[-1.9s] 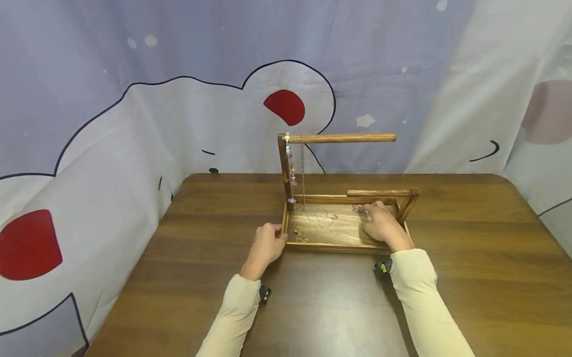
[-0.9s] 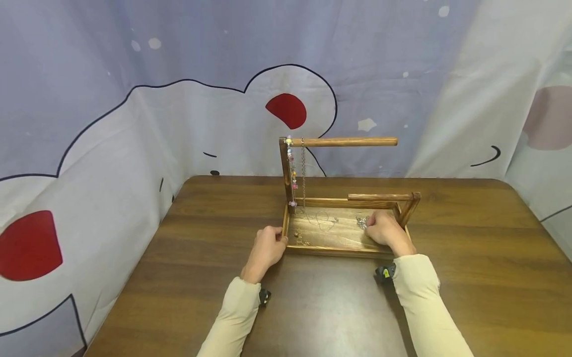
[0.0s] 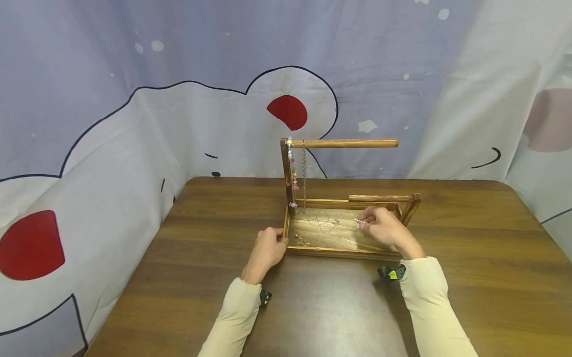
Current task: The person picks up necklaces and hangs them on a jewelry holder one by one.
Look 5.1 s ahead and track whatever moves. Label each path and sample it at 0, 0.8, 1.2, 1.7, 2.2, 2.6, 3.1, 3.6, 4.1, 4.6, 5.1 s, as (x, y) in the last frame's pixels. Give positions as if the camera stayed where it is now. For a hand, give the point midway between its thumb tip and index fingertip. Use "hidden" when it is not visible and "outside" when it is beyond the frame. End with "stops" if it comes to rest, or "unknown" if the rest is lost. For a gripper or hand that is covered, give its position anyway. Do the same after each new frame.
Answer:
silver chain necklace with white beads: (360, 224) (359, 226) (358, 220) (354, 204) (347, 198) (340, 191) (348, 181) (367, 177) (389, 173) (404, 166) (377, 165)
right hand: (357, 221) (355, 216) (355, 203) (352, 185) (348, 171) (340, 162) (349, 154) (371, 150) (395, 145) (407, 137) (386, 133)

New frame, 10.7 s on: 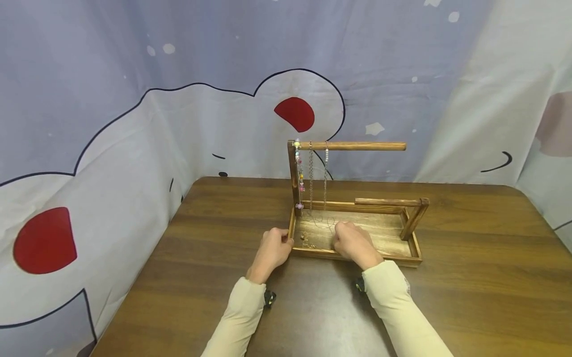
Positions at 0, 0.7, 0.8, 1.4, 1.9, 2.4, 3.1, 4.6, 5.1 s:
thin fine chain necklace: (329, 226) (331, 227) (332, 226) (333, 227) (327, 228) (329, 226) (333, 218) (365, 177) (389, 173)
right hand: (339, 243) (338, 241) (338, 241) (339, 242) (327, 229) (330, 215) (330, 197) (365, 154) (392, 151)

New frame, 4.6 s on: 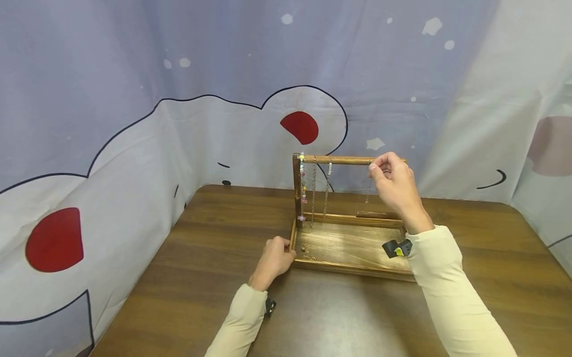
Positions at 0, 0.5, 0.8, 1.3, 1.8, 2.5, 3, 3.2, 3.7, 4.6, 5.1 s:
thin fine chain necklace: (368, 188) (391, 185) (402, 184) (412, 183) (393, 180) (360, 181) (345, 182) (342, 183) stops
right hand: (367, 166) (393, 165) (404, 165) (409, 162) (392, 160) (358, 163) (344, 164) (342, 166) (339, 170) (341, 182) (324, 226)

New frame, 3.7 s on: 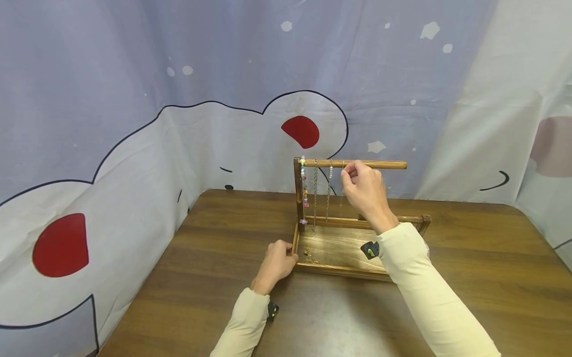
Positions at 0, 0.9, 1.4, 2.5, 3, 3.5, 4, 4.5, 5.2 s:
thin gold pendant necklace: (310, 258) (310, 258) (310, 258) (310, 258) (319, 258) (323, 258) (322, 256) (321, 255) (319, 251)
right hand: (340, 173) (342, 185) (326, 229) (326, 258) (335, 257) (345, 258) (345, 248) (336, 243) (330, 238)

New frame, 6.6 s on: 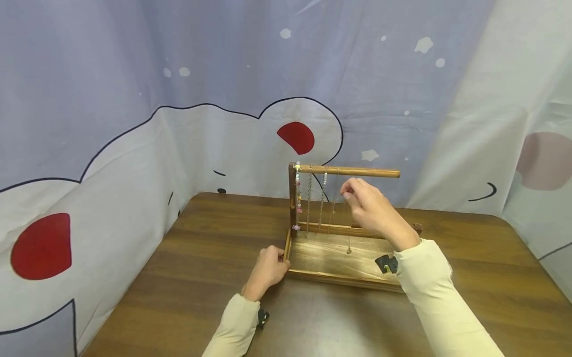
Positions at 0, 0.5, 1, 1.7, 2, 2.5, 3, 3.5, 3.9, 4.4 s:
thin gold pendant necklace: (348, 223) (365, 214) (367, 214) (405, 204) (385, 197) (382, 194) (355, 193) (351, 196) (346, 197) (338, 199)
right hand: (339, 194) (354, 185) (375, 178) (400, 167) (396, 162) (376, 159) (355, 161) (346, 165) stops

